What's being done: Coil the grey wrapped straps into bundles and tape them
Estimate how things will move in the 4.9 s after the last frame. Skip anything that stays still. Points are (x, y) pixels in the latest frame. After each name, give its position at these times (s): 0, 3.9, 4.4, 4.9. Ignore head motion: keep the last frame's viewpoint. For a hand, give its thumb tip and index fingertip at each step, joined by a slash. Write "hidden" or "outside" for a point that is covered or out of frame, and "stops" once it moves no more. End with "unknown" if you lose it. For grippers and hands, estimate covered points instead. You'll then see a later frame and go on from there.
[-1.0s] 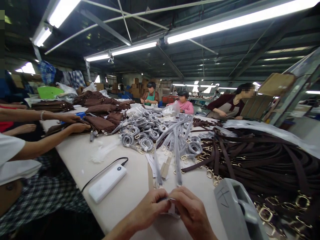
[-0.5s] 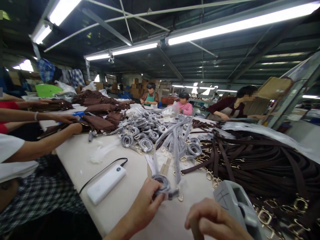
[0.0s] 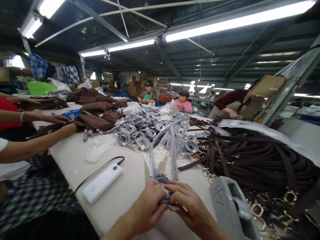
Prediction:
grey wrapped strap coil: (162, 187) hidden hidden (166, 161)
right hand: (171, 203)/(170, 206) (167, 120)/(166, 123) (175, 153)/(174, 154) (169, 161)/(165, 161)

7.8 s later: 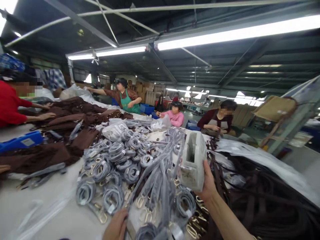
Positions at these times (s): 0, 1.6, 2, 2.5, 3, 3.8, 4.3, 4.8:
grey tape dispenser: (193, 161) outside outside outside stops
right hand: (201, 160)/(188, 158) outside unknown

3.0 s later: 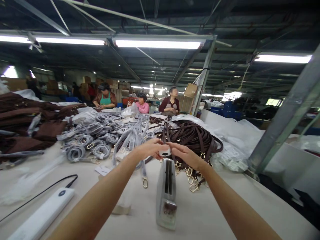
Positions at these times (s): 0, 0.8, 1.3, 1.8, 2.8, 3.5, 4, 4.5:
clear tape roll: (165, 152) (170, 157) (171, 155) (166, 151) (163, 164) (163, 168) (163, 171) (165, 177)
left hand: (171, 148)/(167, 148) (178, 152)/(169, 159) (169, 160)/(172, 149) (165, 158)/(170, 146) (167, 174)/(164, 159) (164, 176)/(161, 172) (169, 177)/(160, 175) (166, 183)/(164, 183)
right hand: (170, 151)/(164, 145) (173, 159)/(171, 153) (173, 157)/(171, 154) (169, 155)/(165, 165) (173, 173)/(173, 182) (169, 187)/(169, 196) unknown

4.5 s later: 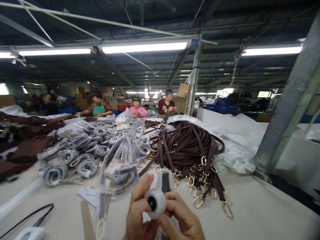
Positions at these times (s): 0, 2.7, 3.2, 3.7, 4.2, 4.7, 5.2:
clear tape roll: (155, 203) (150, 193) (162, 207) (166, 204) (172, 195) (168, 189) (166, 188)
left hand: (158, 211)/(154, 213) (147, 193)/(154, 183) (165, 200)/(173, 201) (169, 193)/(172, 198) (182, 186)/(175, 187) (156, 178)/(160, 180) (154, 195)/(159, 189)

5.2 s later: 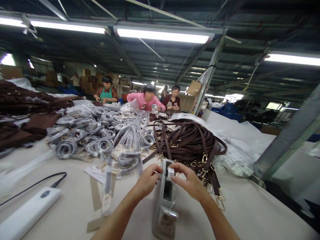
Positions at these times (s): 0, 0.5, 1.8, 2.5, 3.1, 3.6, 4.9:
clear tape roll: (170, 174) (170, 177) (169, 181) (170, 181) (170, 179) (172, 176) (171, 179)
left hand: (158, 178)/(163, 174) (158, 178)/(164, 175) (159, 184)/(169, 178) (159, 181)/(169, 175) (166, 187)/(171, 176) (169, 180)/(173, 175) (165, 185)/(177, 174)
right hand: (173, 177)/(170, 169) (173, 180)/(169, 172) (176, 205)/(168, 204) (177, 208)/(170, 210) (182, 207)/(175, 209) (180, 204)/(174, 210) (183, 210)/(176, 209)

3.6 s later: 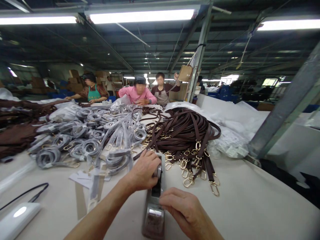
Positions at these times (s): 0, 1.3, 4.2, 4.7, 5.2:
left hand: (155, 177)/(160, 170) (151, 183)/(163, 168) (143, 166)/(148, 160) (136, 159)/(140, 156) (128, 152)/(131, 149)
right hand: (163, 204)/(157, 211) (164, 210)/(156, 212) unknown

